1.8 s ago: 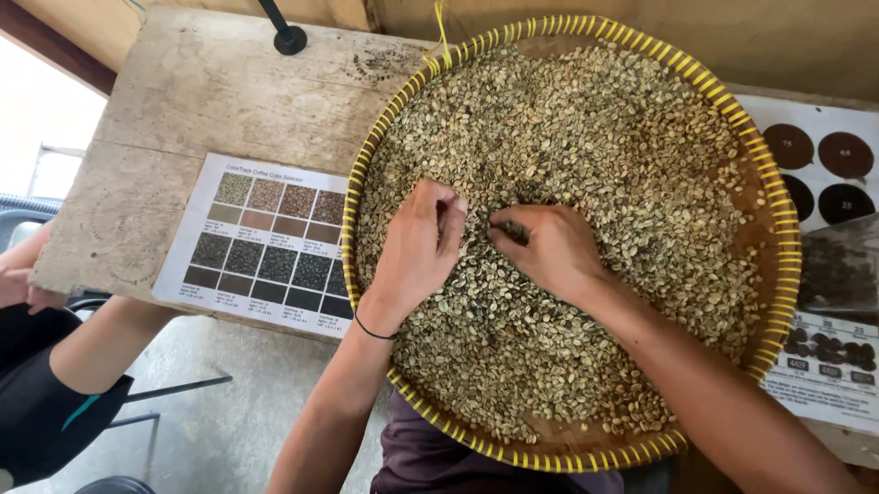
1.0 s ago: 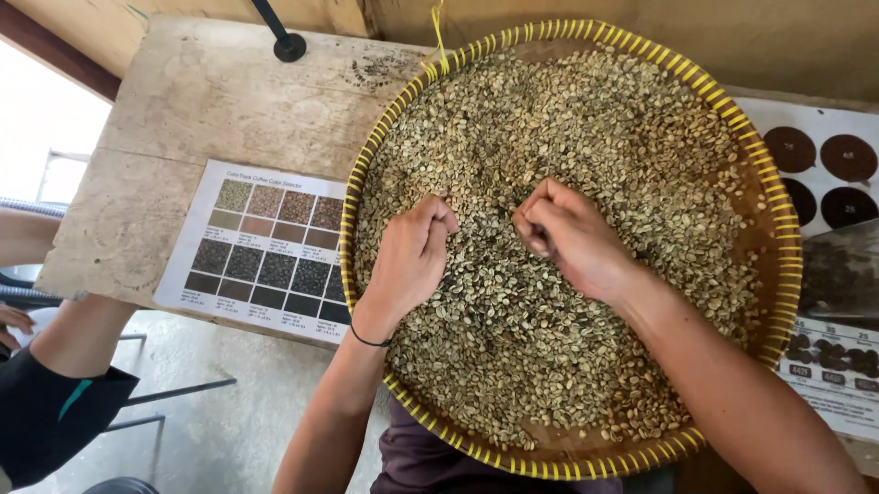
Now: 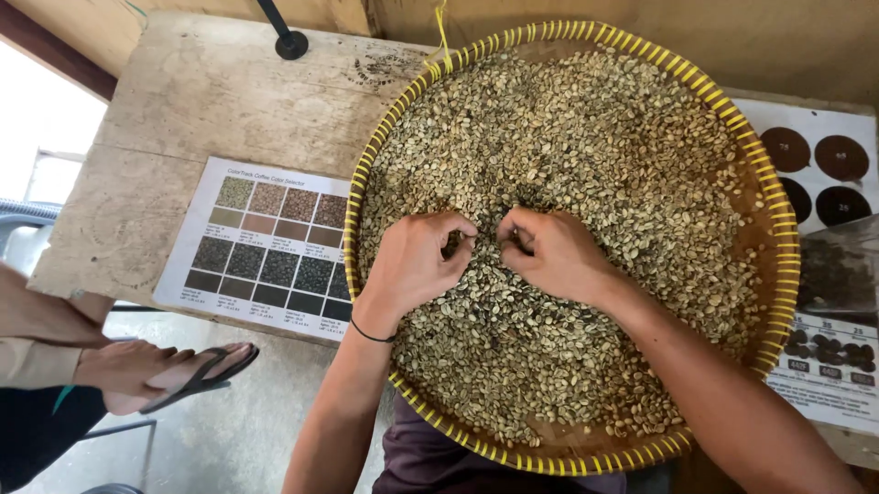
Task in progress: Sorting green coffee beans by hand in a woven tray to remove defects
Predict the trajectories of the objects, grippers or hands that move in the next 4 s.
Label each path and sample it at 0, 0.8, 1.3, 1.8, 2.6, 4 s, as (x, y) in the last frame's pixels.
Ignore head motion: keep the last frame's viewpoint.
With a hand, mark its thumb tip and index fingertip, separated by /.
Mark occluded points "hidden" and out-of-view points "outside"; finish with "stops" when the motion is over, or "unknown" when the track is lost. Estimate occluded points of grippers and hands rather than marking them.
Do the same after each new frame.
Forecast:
left hand: (468, 245)/(474, 239) (469, 246)/(469, 237) (475, 245)/(476, 237) (446, 203)/(461, 225) (475, 243)/(478, 242) (462, 207)/(478, 212)
right hand: (508, 253)/(505, 247) (541, 225)/(524, 218) (538, 236)/(513, 240) (495, 253)/(481, 248) (523, 232)/(506, 234) (537, 232)/(521, 230)

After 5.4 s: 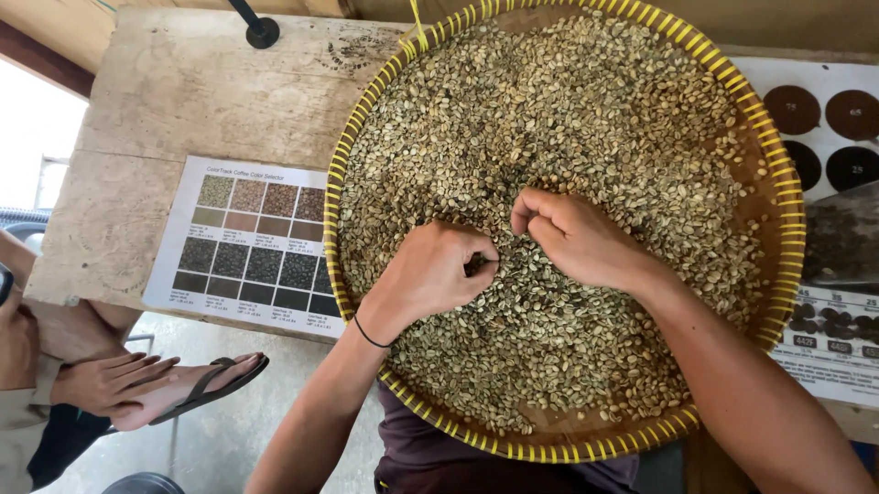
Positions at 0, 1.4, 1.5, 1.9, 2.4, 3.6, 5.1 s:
bunch of dark defective coffee beans: (475, 263) (452, 273) (451, 273) hidden hidden hidden (431, 276)
left hand: (494, 266)/(496, 261) (479, 291)/(486, 278) (479, 287)/(483, 279) (476, 249)/(478, 242) (470, 231)/(470, 230) (447, 223)/(473, 217) (456, 275)/(460, 269)
right hand: (542, 229)/(517, 240) (537, 217)/(523, 210) (541, 213)/(520, 205) (511, 267)/(497, 275) (472, 300)/(466, 288) (502, 261)/(498, 280) (479, 313)/(471, 311)

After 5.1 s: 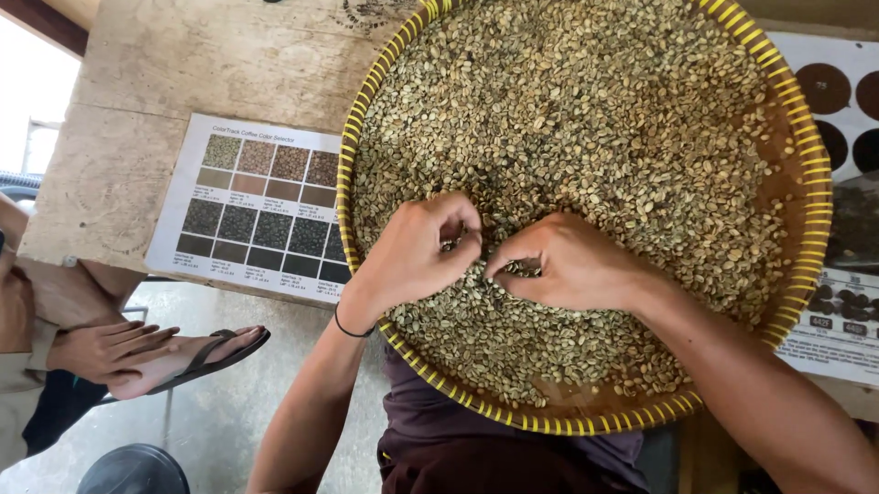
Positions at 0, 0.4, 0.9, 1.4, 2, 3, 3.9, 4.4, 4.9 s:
bunch of dark defective coffee beans: (450, 242) (459, 258) (469, 279) (479, 299) hidden hidden (520, 263) (549, 274) (540, 258)
bunch of dark defective coffee beans: (521, 269) (504, 281) hidden hidden (525, 279) hidden hidden hidden hidden
left hand: (477, 241)/(480, 235) (461, 191)/(469, 203) (482, 265)/(499, 272) (498, 305)/(501, 301) (472, 181)/(488, 197) (489, 185)/(504, 185) (544, 276)/(554, 264) (572, 279)/(576, 272) (587, 276)/(600, 273)
right hand: (499, 280)/(490, 279) (484, 291)/(480, 282) (546, 211)/(528, 229) (531, 243)/(538, 271) (515, 295)/(502, 282) (511, 289)/(493, 285) (582, 194)/(558, 202) (586, 182)/(567, 195) (590, 183)/(572, 194)

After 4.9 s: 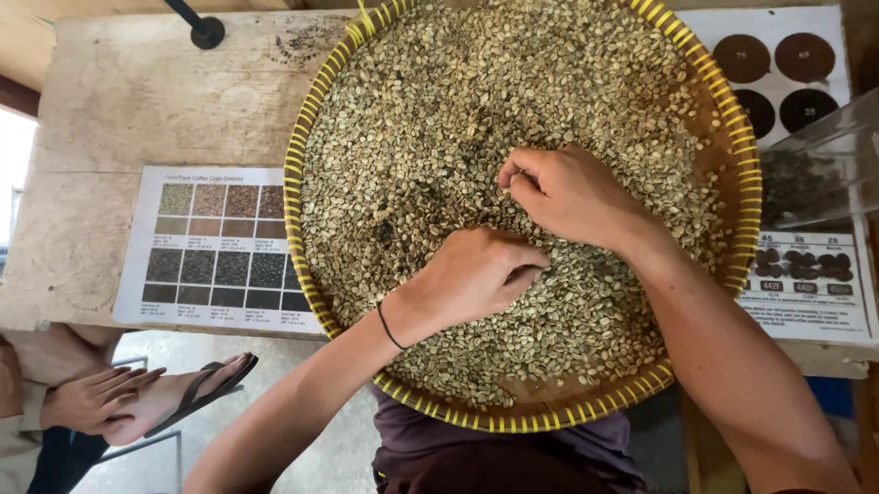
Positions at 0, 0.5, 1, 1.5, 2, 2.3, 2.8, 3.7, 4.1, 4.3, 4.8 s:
bunch of dark defective coffee beans: (485, 261) (474, 247) (461, 231) (509, 266) (495, 265) (468, 240) (469, 262) (439, 233) (426, 221) (426, 240) (427, 281)
bunch of dark defective coffee beans: hidden hidden (564, 257) (567, 257) (571, 257) (561, 261) (548, 252) (523, 235) (516, 244) (512, 249) (504, 261)
left hand: (534, 273)/(547, 268) (511, 239)/(523, 232) (474, 208)/(494, 207) (521, 275)/(530, 271) (517, 269)/(519, 263) (491, 239)/(503, 234) (486, 269)/(495, 261) (450, 192)/(458, 202) (437, 192)/(457, 192) (441, 211)/(461, 212) (447, 281)/(454, 279)
right hand: (518, 183)/(506, 195) (517, 194)/(511, 195) (551, 278)/(533, 253) (581, 226)/(558, 230) (553, 275)/(539, 266) (546, 271)/(535, 262) (582, 222)/(557, 235) (504, 245)/(495, 234) (517, 231)/(503, 224) (502, 241)/(487, 246) (486, 272)/(472, 271)

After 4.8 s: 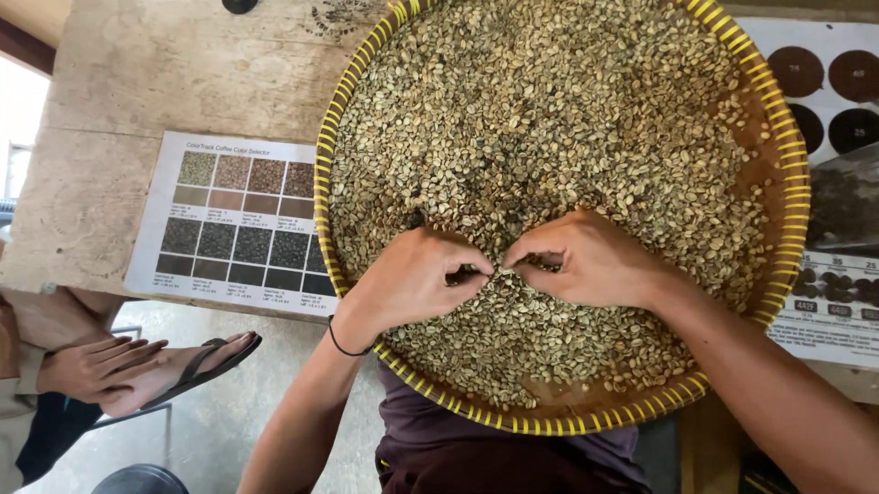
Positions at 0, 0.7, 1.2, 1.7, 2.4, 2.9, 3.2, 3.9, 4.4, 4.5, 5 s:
bunch of dark defective coffee beans: (461, 274) hidden hidden (478, 279) (484, 283) (489, 286) (491, 287) (465, 249) (481, 251) (477, 253) hidden
bunch of dark defective coffee beans: (541, 261) (543, 271) hidden hidden (546, 273) (556, 252) (561, 239) hidden hidden hidden (551, 258)
left hand: (483, 276)/(490, 275) (488, 254)/(489, 257) (484, 231)/(501, 247) (496, 280)/(506, 275) (475, 222)/(479, 237) (490, 260)/(506, 274) (510, 290)/(519, 285) (486, 223)/(503, 234) (496, 226)/(528, 226) (491, 228)/(522, 232) (487, 223)/(508, 229)
right hand: (522, 270)/(507, 268) (523, 284)/(511, 276) (532, 262)/(527, 262) (538, 246)/(541, 253) (522, 280)/(516, 275) (544, 260)/(523, 244) (546, 251)/(547, 250) (569, 225)/(554, 223) (567, 237)/(532, 240) (555, 258)/(533, 256) (533, 270)/(521, 256)

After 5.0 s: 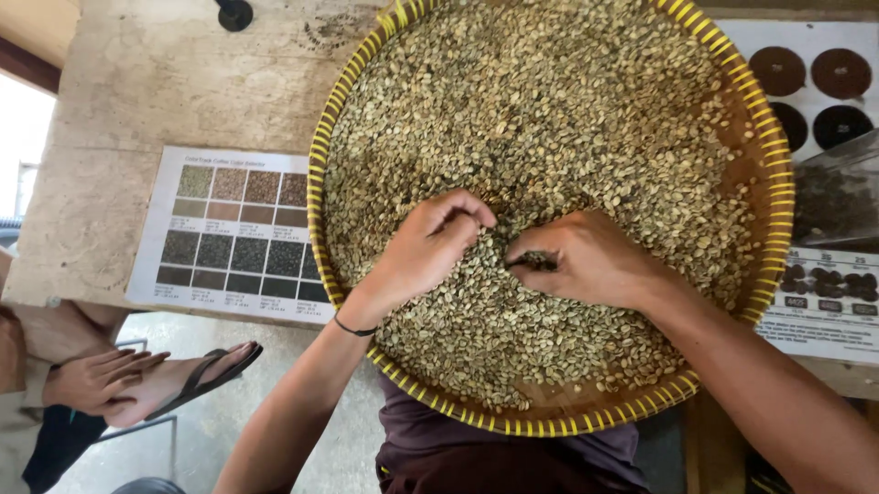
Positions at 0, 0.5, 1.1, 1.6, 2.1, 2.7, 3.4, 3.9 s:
bunch of dark defective coffee beans: hidden hidden (480, 222) (486, 239) (492, 248) (483, 252) (483, 258) (469, 233)
bunch of dark defective coffee beans: (537, 259) (552, 228) (554, 229) (551, 234) (549, 238) stops
left hand: (470, 226)/(492, 232) (500, 218)/(508, 200) (492, 225)/(504, 220) (506, 237)/(513, 232) (507, 249)/(512, 238) (501, 257)/(503, 249) (499, 261)/(506, 254) (491, 233)/(492, 225)
right hand: (519, 272)/(508, 258) (535, 230)/(515, 215) (536, 236)/(528, 224) (553, 214)/(543, 209) (535, 245)/(523, 234) (536, 252)/(524, 245) (547, 226)/(531, 214) (528, 249)/(521, 237)

